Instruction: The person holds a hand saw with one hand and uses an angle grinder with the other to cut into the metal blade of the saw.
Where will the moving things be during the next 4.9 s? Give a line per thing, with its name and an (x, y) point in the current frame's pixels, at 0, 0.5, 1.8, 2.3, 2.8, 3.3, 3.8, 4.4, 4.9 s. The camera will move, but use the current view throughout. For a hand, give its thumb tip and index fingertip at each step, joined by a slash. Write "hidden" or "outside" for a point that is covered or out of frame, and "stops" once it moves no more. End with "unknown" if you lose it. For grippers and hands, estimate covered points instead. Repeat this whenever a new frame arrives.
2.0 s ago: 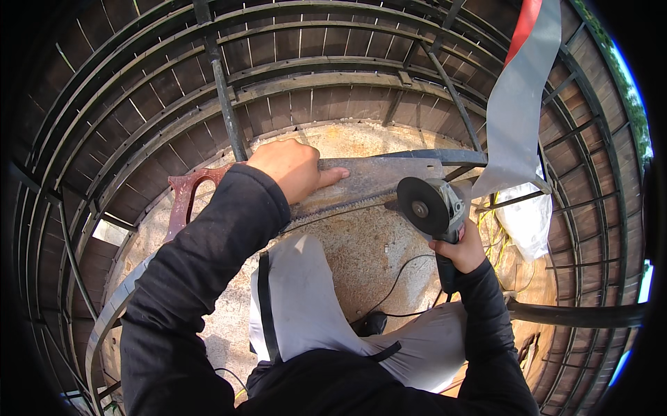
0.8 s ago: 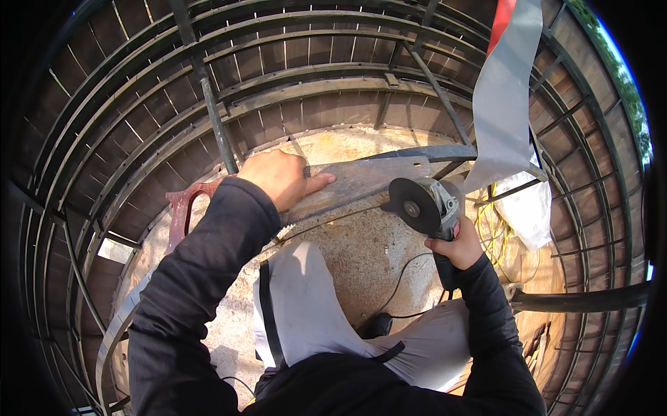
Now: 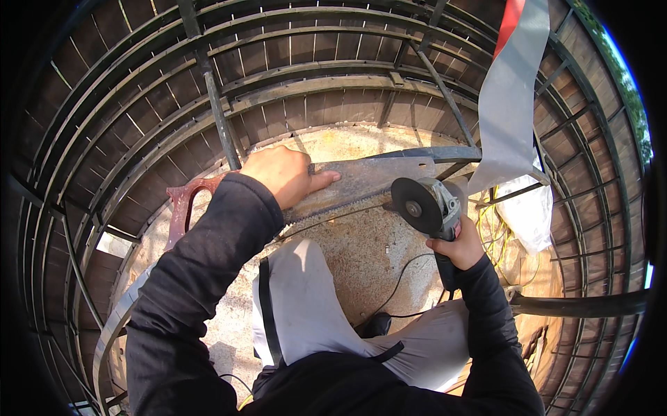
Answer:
hand saw with red handle: (315, 193) (315, 193) (314, 183) (301, 187) (301, 187) (301, 187) (301, 187) (301, 187) (286, 184)
corded angle grinder: (440, 225) (440, 224) (483, 236) (491, 229) (490, 218) (506, 237) (495, 237) (485, 235) (477, 221)
left hand: (336, 180)/(292, 179) (336, 180)/(291, 179) (329, 174)/(290, 165) (368, 185)/(338, 173) (467, 290)/(454, 272) (464, 305)/(461, 291) (448, 299)/(432, 269) (243, 260)/(216, 216) (206, 231)/(191, 220)
right hand: (429, 243)/(435, 216) (428, 242)/(436, 218) (479, 233)/(478, 229) (495, 221)/(485, 219) (510, 225)/(487, 210) (509, 253)/(491, 221) (489, 239)/(480, 228) (482, 239)/(473, 222) (478, 222)/(467, 207)

